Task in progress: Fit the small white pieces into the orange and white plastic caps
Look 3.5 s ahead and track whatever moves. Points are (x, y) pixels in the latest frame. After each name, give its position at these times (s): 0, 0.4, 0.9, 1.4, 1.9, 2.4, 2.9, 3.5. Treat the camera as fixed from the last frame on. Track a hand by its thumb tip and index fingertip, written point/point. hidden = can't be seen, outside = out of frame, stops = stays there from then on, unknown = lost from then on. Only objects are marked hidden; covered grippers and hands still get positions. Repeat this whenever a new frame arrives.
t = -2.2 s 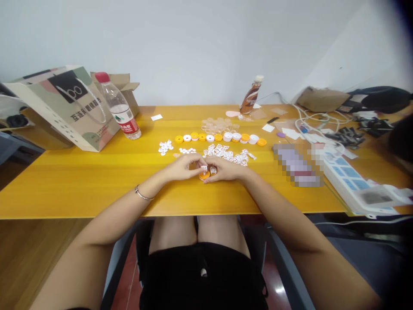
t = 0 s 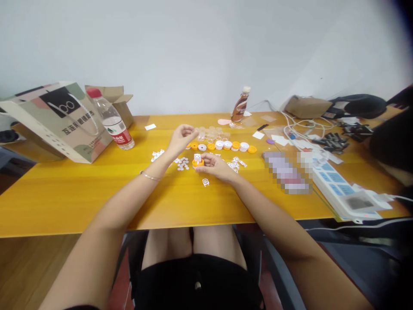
clear plastic dome lid: (196, 133) (192, 152) (193, 159) (193, 160) stops
left hand: (197, 133)/(193, 131) (191, 153)/(190, 145) (195, 160)/(195, 152) (192, 159)/(196, 152) (193, 158)/(195, 151) (193, 157)/(197, 152) (191, 159)/(195, 152) (191, 159)/(194, 152)
right hand: (197, 170)/(198, 162) (195, 171)/(195, 162) (194, 170)/(192, 163) (194, 168)/(194, 171) (192, 169)/(193, 169) (190, 169)/(192, 167) (190, 170)/(191, 168) (190, 170)/(191, 171)

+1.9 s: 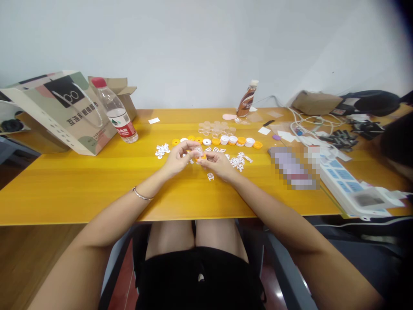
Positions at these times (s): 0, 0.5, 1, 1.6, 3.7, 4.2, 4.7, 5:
orange plastic cap: (202, 159) (201, 159) (202, 160) (200, 161) hidden hidden (257, 131) (257, 131)
left hand: (199, 151)/(200, 145) (200, 150)/(202, 146) (197, 152)/(201, 146) (197, 153)/(200, 146) (207, 187)/(198, 190) (206, 188)/(202, 190) (191, 176)/(194, 177) (159, 154)/(161, 154)

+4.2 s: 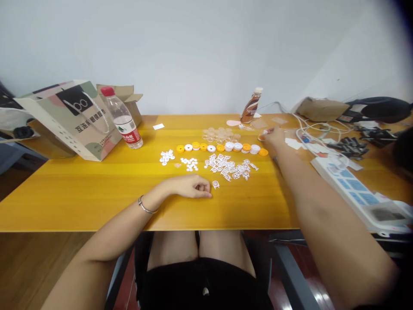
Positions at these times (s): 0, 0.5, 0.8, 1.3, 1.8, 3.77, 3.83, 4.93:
left hand: (212, 197)/(207, 198) (196, 184)/(199, 185) (163, 161)/(165, 160) (185, 173)/(187, 174) (184, 151)/(182, 146) unknown

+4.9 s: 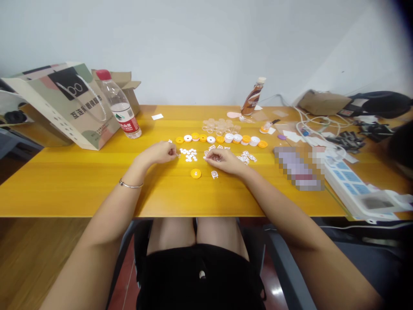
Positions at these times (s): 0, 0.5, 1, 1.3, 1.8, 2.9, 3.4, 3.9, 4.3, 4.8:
left hand: (173, 156)/(173, 157) (183, 158)/(183, 157) (194, 168)/(194, 167) (195, 169)/(195, 169) (197, 169)/(197, 170) (194, 165)/(195, 166) (194, 166)/(196, 169) (193, 166)/(196, 169) (195, 167)/(196, 170) (193, 165)/(193, 168)
right hand: (207, 160)/(207, 162) (199, 174)/(199, 167) (198, 175)/(196, 165) (197, 174)/(197, 165) (197, 175)/(198, 165) (197, 173)/(197, 163) (196, 171)/(196, 166) (196, 171)/(196, 167) (196, 171)/(196, 168) (195, 170)/(195, 170)

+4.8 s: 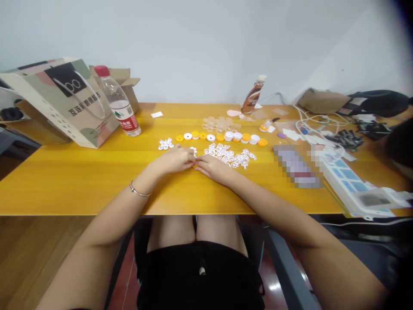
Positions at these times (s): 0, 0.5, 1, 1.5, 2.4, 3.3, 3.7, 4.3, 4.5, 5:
orange plastic cap: (196, 165) (196, 163) (199, 157) (200, 153) (199, 152) (203, 153) stops
left hand: (193, 163)/(193, 166) (195, 160)/(194, 161) (196, 154)/(195, 155) (187, 158)/(187, 157) (190, 154)/(191, 154) (198, 154)/(197, 154) (199, 153)/(197, 153) (190, 152)/(193, 152) (185, 153)/(189, 154) (192, 155)/(196, 156)
right hand: (195, 168)/(195, 168) (196, 164)/(195, 163) (197, 158)/(199, 152) (199, 155)/(203, 150) (199, 156)/(202, 150) (199, 156)/(204, 150) (198, 156)/(203, 150) (201, 153)/(205, 149) stops

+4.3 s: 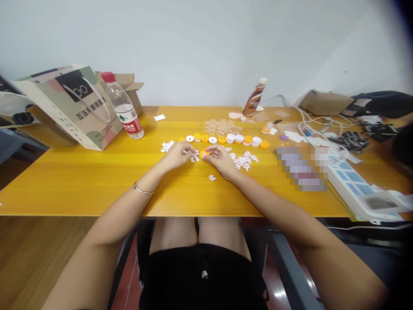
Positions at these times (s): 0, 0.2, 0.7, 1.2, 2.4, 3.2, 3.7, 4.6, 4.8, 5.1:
left hand: (193, 154)/(195, 155) (187, 155)/(191, 157) (194, 157)/(198, 158) (195, 156)/(197, 158) (203, 154)/(200, 157) stops

